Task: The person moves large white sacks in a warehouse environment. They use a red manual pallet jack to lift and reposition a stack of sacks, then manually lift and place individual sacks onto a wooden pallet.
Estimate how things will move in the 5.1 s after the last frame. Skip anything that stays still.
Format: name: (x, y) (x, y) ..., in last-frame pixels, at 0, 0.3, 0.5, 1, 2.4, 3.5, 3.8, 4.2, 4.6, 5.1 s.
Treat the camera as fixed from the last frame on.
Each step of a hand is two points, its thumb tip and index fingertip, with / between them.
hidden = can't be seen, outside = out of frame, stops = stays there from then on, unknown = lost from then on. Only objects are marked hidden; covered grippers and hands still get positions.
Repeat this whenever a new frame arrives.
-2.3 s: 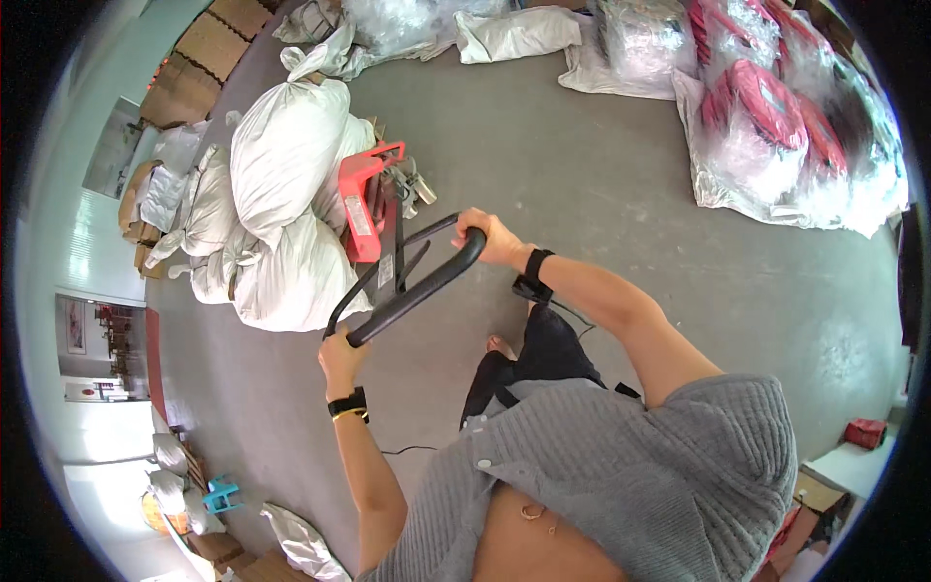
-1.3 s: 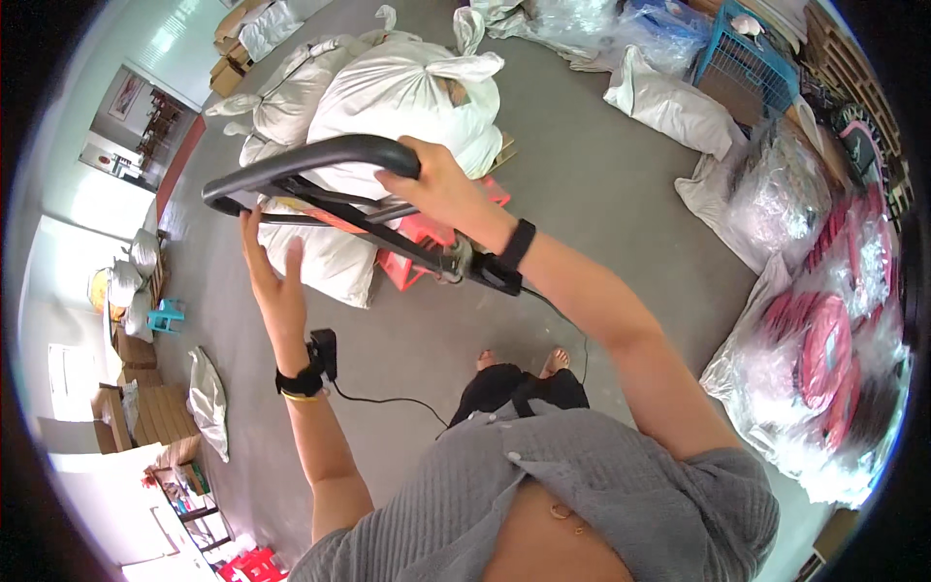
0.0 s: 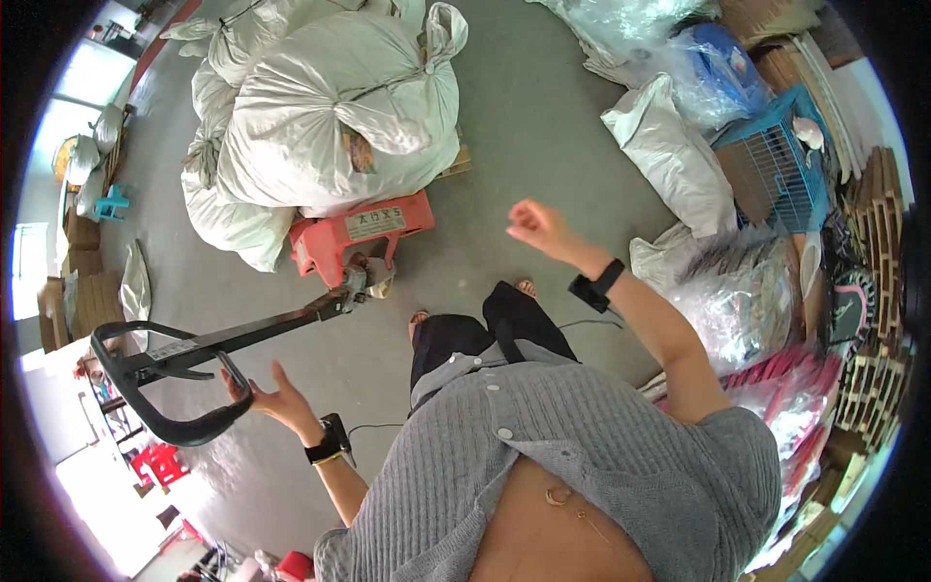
large white sack with brown tape: (337, 116) (337, 116) (337, 116) (344, 94) (348, 106) (395, 87) (391, 102) (396, 101) (430, 94) (455, 111)
left hand: (273, 362)/(229, 380) (329, 346)/(298, 356) (384, 288)/(354, 291) (375, 135)/(375, 139) (367, 135)/(371, 142) (410, 128)/(424, 139) (416, 126)/(423, 128) (409, 124)/(411, 129) (457, 136)/(459, 138) (460, 194)/(473, 197)
right hand: (511, 231)/(514, 218) (579, 190)/(583, 183) (575, 166)/(578, 157) (449, 76)/(432, 62) (463, 110)/(461, 109) (532, 84)/(540, 88) (511, 101)/(517, 103) (506, 98)/(515, 105) (554, 102)/(550, 101) (572, 103)/(581, 110)

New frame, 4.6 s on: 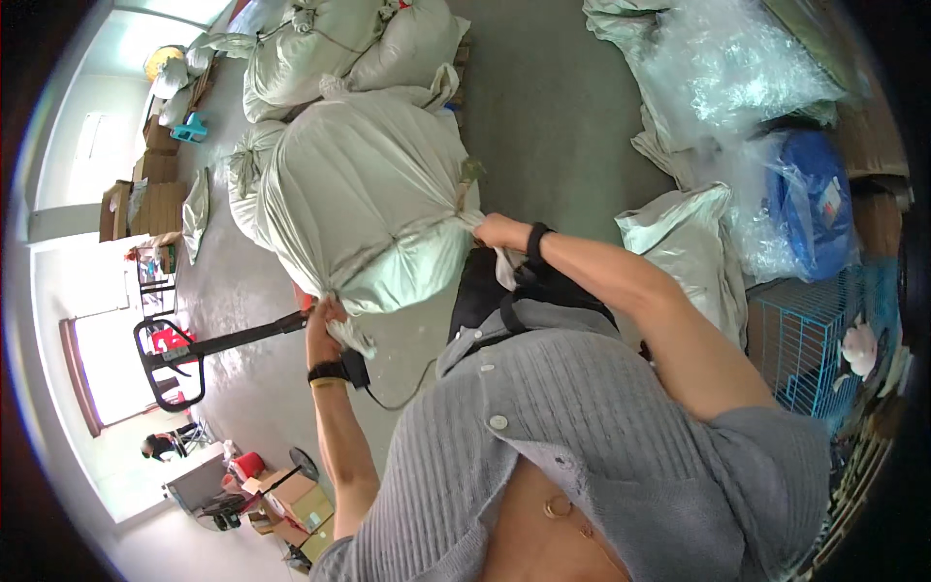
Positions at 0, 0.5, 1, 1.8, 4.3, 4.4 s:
large white sack with brown tape: (370, 204) (388, 227) (389, 233) (444, 294) (529, 329) (528, 328)
left hand: (327, 300)/(327, 303) (337, 332)/(342, 341) (346, 331)/(350, 341) (406, 393)/(407, 395) (438, 381)/(448, 371) (454, 388)/(463, 372)
right hand: (481, 245)/(479, 242) (468, 273)/(482, 279) (475, 280)/(491, 287) (518, 391)/(522, 392) (555, 504)/(549, 506) (555, 510)/(547, 509)

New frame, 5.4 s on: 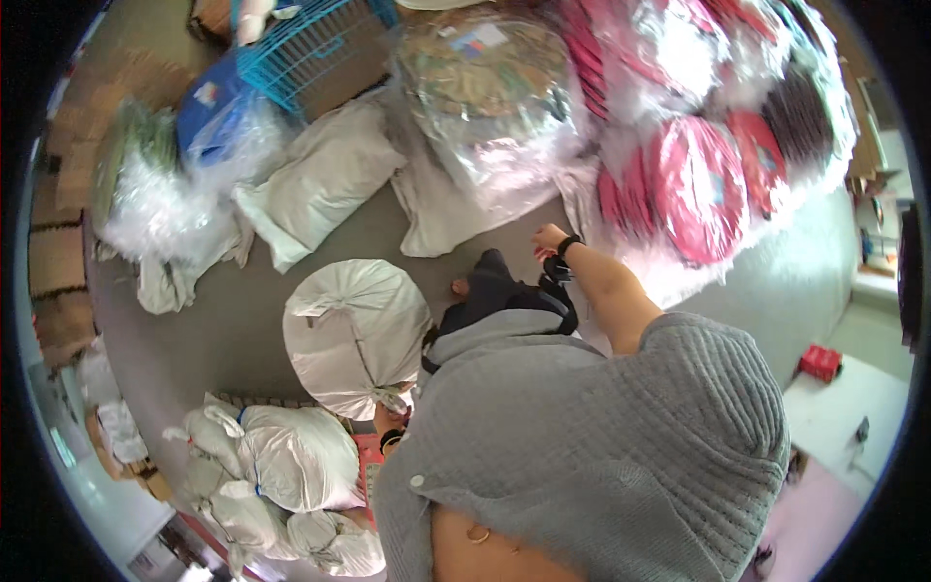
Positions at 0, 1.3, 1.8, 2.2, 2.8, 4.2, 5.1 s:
left hand: (396, 401)/(388, 397) (394, 422)/(396, 425) (392, 414)/(395, 419) (407, 430)/(409, 432) (420, 430)/(422, 433) (523, 454)/(528, 456) (452, 453)/(454, 455)
right hand: (535, 244)/(534, 244) (522, 251)/(525, 251) (516, 246)/(516, 247) (513, 241)/(515, 242) (498, 235)/(504, 233) (409, 264)/(414, 262) (502, 231)/(506, 230)

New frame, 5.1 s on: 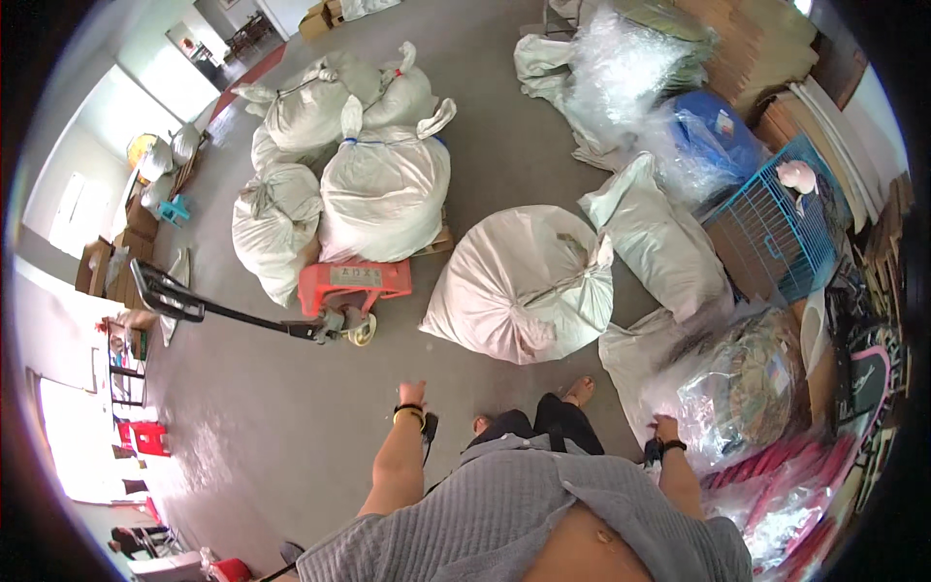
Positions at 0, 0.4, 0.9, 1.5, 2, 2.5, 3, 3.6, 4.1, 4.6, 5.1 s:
large white sack with brown tape: (522, 284) (531, 283) (530, 285) (499, 292) (518, 284) (510, 273) stops
left hand: (425, 382)/(419, 382) (515, 326)/(499, 326) (524, 337)/(520, 335) (512, 330)/(507, 332) (521, 308)/(519, 319) (490, 234)/(487, 246) (460, 144)/(462, 150) (439, 147)/(446, 161) (436, 138)/(441, 138) (430, 132)/(441, 135) (428, 116)/(432, 120)
right hand: (653, 416)/(651, 419) (679, 427)/(675, 427) (682, 455)/(675, 454) (730, 292)/(727, 295) (687, 189)/(686, 192) (633, 107)/(635, 112) (511, 80)/(514, 83) (444, 102)/(449, 105) (427, 112)/(434, 114) (416, 136)/(434, 140) (416, 133)/(416, 128)

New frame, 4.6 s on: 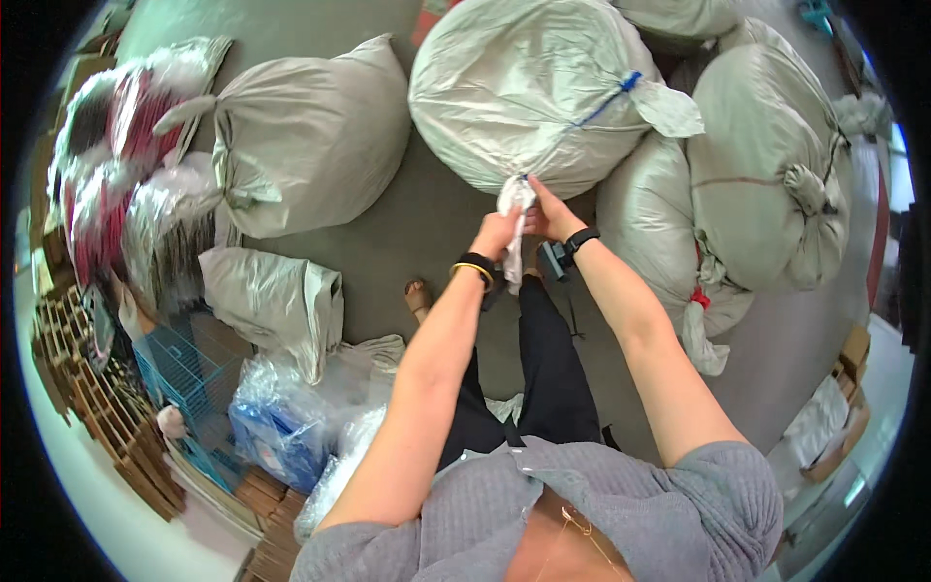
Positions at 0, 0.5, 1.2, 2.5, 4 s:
large white sack with blue tie: (531, 93) (531, 82) (536, 107) (534, 111) (523, 165)
left hand: (518, 206)/(513, 222) (546, 230)/(543, 233) (523, 258)/(528, 271) (540, 267)/(538, 272) (489, 317)/(499, 328)
right hand: (532, 179)/(515, 203) (542, 186)/(547, 195) (532, 211)/(519, 225) (527, 212)/(522, 225) (610, 226)/(628, 202)

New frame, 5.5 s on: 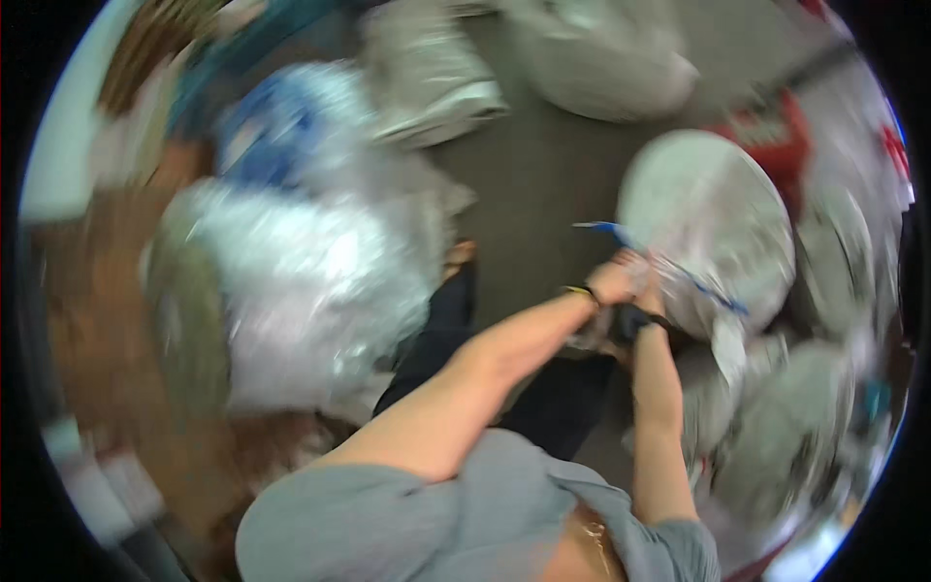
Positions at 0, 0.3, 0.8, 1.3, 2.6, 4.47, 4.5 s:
large white sack with blue tie: (706, 233) (681, 267) (657, 283) (640, 271) (593, 289) (516, 298) (516, 298)
left hand: (621, 282)/(615, 282) (632, 352)/(637, 343) (525, 367)/(514, 373) (493, 321)/(484, 326) (494, 344)/(483, 344) (396, 347)/(388, 348) (393, 346)/(387, 346)
right hand: (636, 244)/(621, 254) (654, 319)/(648, 322) (527, 330)/(514, 327) (626, 364)/(628, 371) (617, 396)/(606, 405) (512, 427)/(521, 434) (510, 426)/(519, 433)

